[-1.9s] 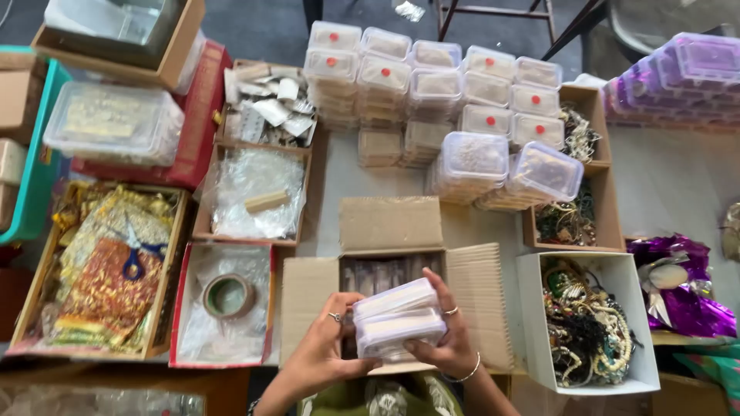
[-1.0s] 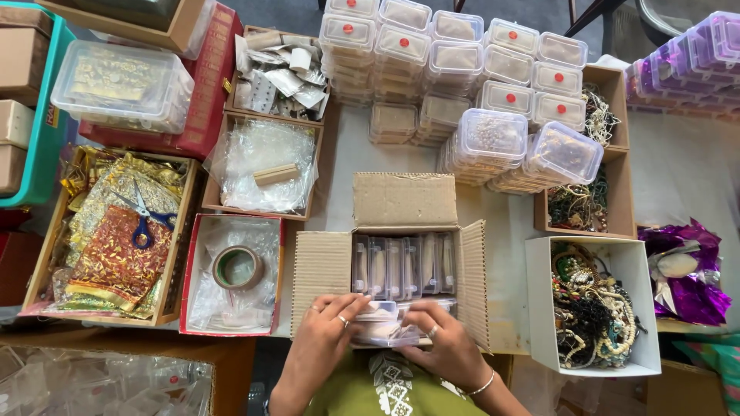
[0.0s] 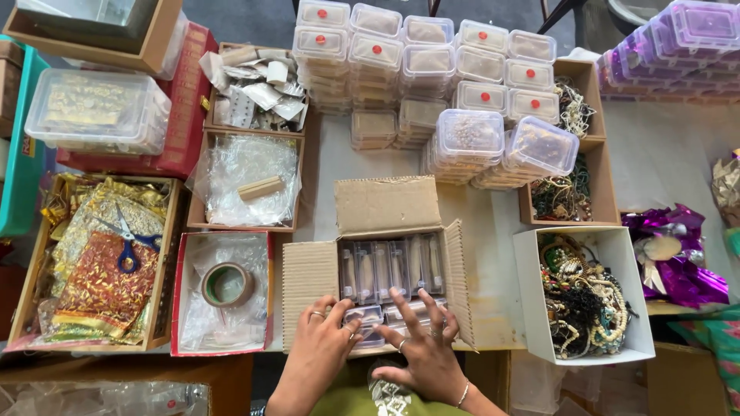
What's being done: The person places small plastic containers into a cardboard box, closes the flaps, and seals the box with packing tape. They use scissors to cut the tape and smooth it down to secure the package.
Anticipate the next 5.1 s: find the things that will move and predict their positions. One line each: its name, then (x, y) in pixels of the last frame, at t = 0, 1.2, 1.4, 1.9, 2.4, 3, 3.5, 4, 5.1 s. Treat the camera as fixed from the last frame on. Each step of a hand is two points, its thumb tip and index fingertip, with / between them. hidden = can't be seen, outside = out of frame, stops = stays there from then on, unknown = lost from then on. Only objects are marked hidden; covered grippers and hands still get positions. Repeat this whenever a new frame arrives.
brown cardboard box: (393, 287) (390, 291) (389, 296) (387, 290) (379, 280) (380, 284) (386, 290) (385, 293) (380, 280)
small clear plastic container: (373, 127) (373, 127) (373, 127) (373, 127) (373, 127) (370, 126) (333, 132) stops
left hand: (359, 340)/(355, 319) (327, 288)/(343, 274) (324, 291)/(337, 274) (324, 274)/(310, 247) (358, 115)/(336, 121) (370, 123)/(335, 119) (325, 134)/(324, 132) (326, 167)/(318, 157) (332, 48)/(279, 25)
right hand: (371, 375)/(380, 328) (457, 290)/(425, 294) (456, 296)/(420, 303) (444, 293)/(464, 263) (427, 295)/(447, 265) (426, 300)/(448, 267) (429, 302)/(452, 265) (429, 308)/(453, 272) (553, 81)/(578, 70)

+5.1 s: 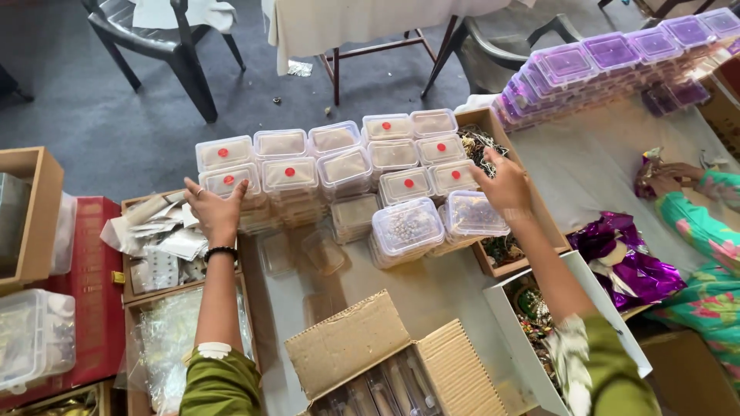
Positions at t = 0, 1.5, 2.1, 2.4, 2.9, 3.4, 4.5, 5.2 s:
clear container with red dot: (229, 183) outside outside outside outside outside outside outside
clear container with red dot: (456, 177) (454, 259) (395, 413) (393, 409) (385, 410) stops
clear container with red dot: (406, 185) (406, 185) (406, 185) (406, 185) (406, 185) (406, 185) (416, 217) outside
left hand: (247, 183)/(183, 178) outside outside outside outside outside outside outside
right hand: (469, 167)/(487, 150) (501, 255)/(503, 241) outside/(397, 414) outside outside (454, 323)/(449, 309) (392, 233)/(419, 184) outside

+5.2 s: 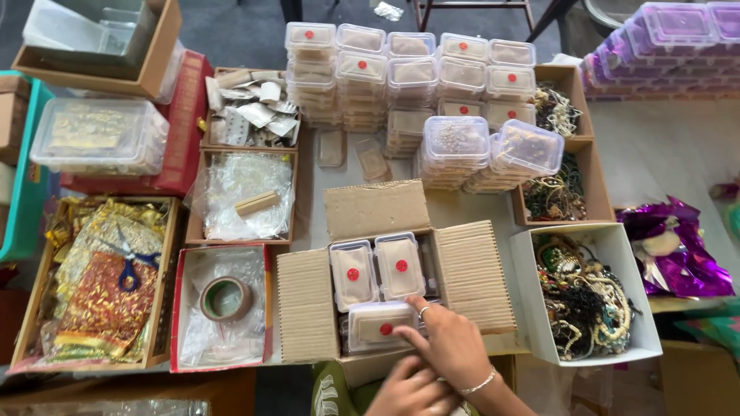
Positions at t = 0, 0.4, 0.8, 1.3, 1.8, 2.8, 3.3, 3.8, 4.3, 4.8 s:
clear container with red dot: (353, 274) (353, 274) (353, 274) (353, 274) (355, 272) (393, 331) (493, 210) (313, 213) stops
clear container with red dot: (400, 266) (400, 266) (400, 266) (400, 266) (392, 268) (408, 329) (506, 198) (370, 160) stops
clear container with red dot: (384, 327) (375, 331) (378, 330) (383, 330) (391, 333) (400, 341) (501, 221) (347, 194) stops
left hand: (442, 396)/(440, 395) (368, 353)/(366, 332) (377, 359)/(370, 335) (375, 352)/(372, 332) (371, 298)/(343, 277) (395, 337)/(382, 310) (362, 238)/(344, 198) (269, 304)/(257, 286) (265, 303)/(302, 300) (317, 307)/(323, 273)
right hand: (396, 332)/(410, 296) (393, 317)/(409, 306) (401, 328)/(411, 316) (407, 326)/(420, 322) (396, 282)/(421, 262) (416, 329)/(424, 282) (443, 233)/(465, 174) (435, 170)/(433, 139) (428, 271)/(429, 225) (446, 272)/(428, 264)

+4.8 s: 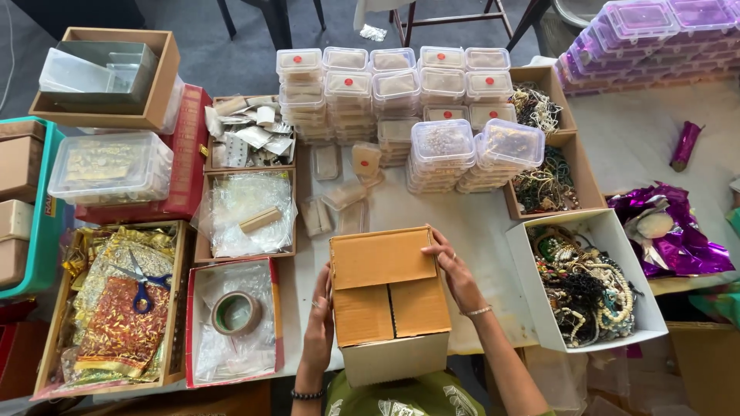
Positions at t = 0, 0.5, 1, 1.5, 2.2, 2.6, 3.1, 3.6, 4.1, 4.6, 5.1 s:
brown cardboard box: (388, 295) (387, 298) (384, 289) (393, 288) (395, 287) (396, 283) (388, 271) (402, 296) (377, 296) stops
roll of brown packing tape: (236, 313) (236, 313) (236, 313) (236, 313) (236, 313) (236, 313) (236, 313) (272, 230) (373, 178) (355, 183) (362, 170)
left hand: (322, 300)/(326, 269) (311, 340)/(356, 302) (345, 297)/(339, 263) (357, 298)/(364, 275) (356, 299)/(368, 281) (367, 297)/(373, 288) (287, 299)/(272, 282) (304, 241)/(290, 231) (384, 204)/(378, 197) (364, 212)/(354, 192) (357, 198)/(354, 180)
right hand: (442, 257)/(424, 252) (450, 345)/(428, 278) (424, 292)/(436, 249) (436, 282)/(436, 246) (440, 280)/(436, 247) (436, 269)/(437, 225) (400, 270)/(399, 237) (409, 290)/(411, 251) (408, 275)/(405, 239) (371, 200)/(370, 179) (384, 193)/(383, 172)

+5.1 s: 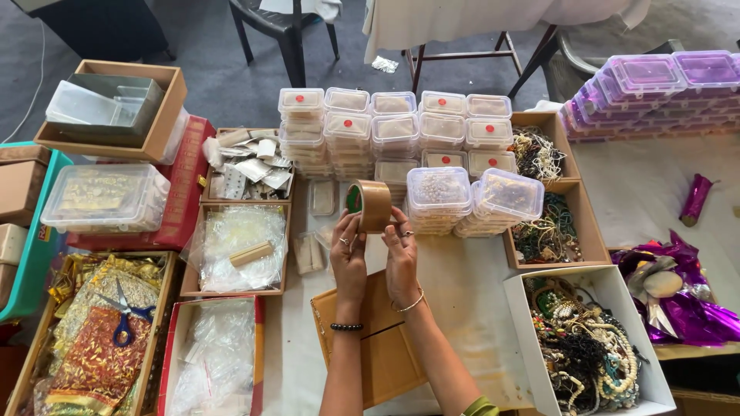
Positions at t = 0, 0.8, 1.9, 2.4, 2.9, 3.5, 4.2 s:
roll of brown packing tape: (369, 205) (383, 200) (383, 199) (385, 200) (378, 200) stops
right hand: (389, 227)/(391, 207) (385, 229)/(390, 209) (385, 226)/(386, 216) (388, 224)/(393, 210) (380, 228)/(384, 213) (388, 225)/(386, 210) (375, 237)/(374, 218)

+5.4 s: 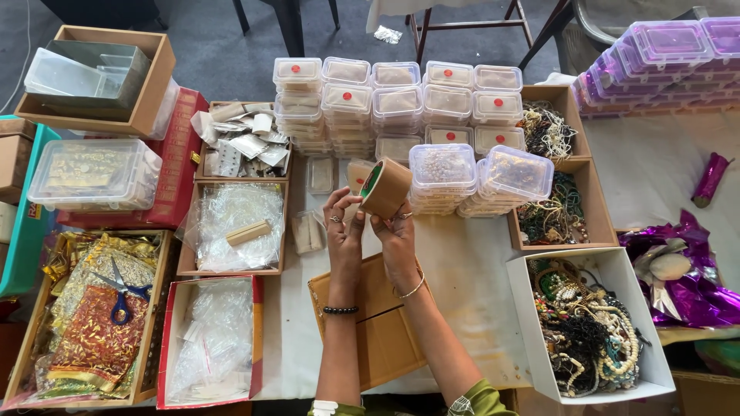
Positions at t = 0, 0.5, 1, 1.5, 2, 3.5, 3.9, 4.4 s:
roll of brown packing tape: (384, 188) (380, 193) (367, 201) (360, 229) (343, 211) (358, 217) stops
left hand: (362, 211)/(362, 201) (357, 211)/(360, 200) (343, 208)/(350, 203) (329, 211)/(345, 211) (327, 210)/(321, 185) (346, 211)/(339, 187) (348, 209)/(338, 190) (363, 213)/(339, 191)
right hand: (374, 217)/(385, 192) (362, 223)/(375, 197) (366, 217)/(369, 196) (369, 208)/(380, 189) (370, 215)/(361, 208) (368, 227)/(357, 208) (373, 223)/(359, 210) (378, 220)/(361, 216)

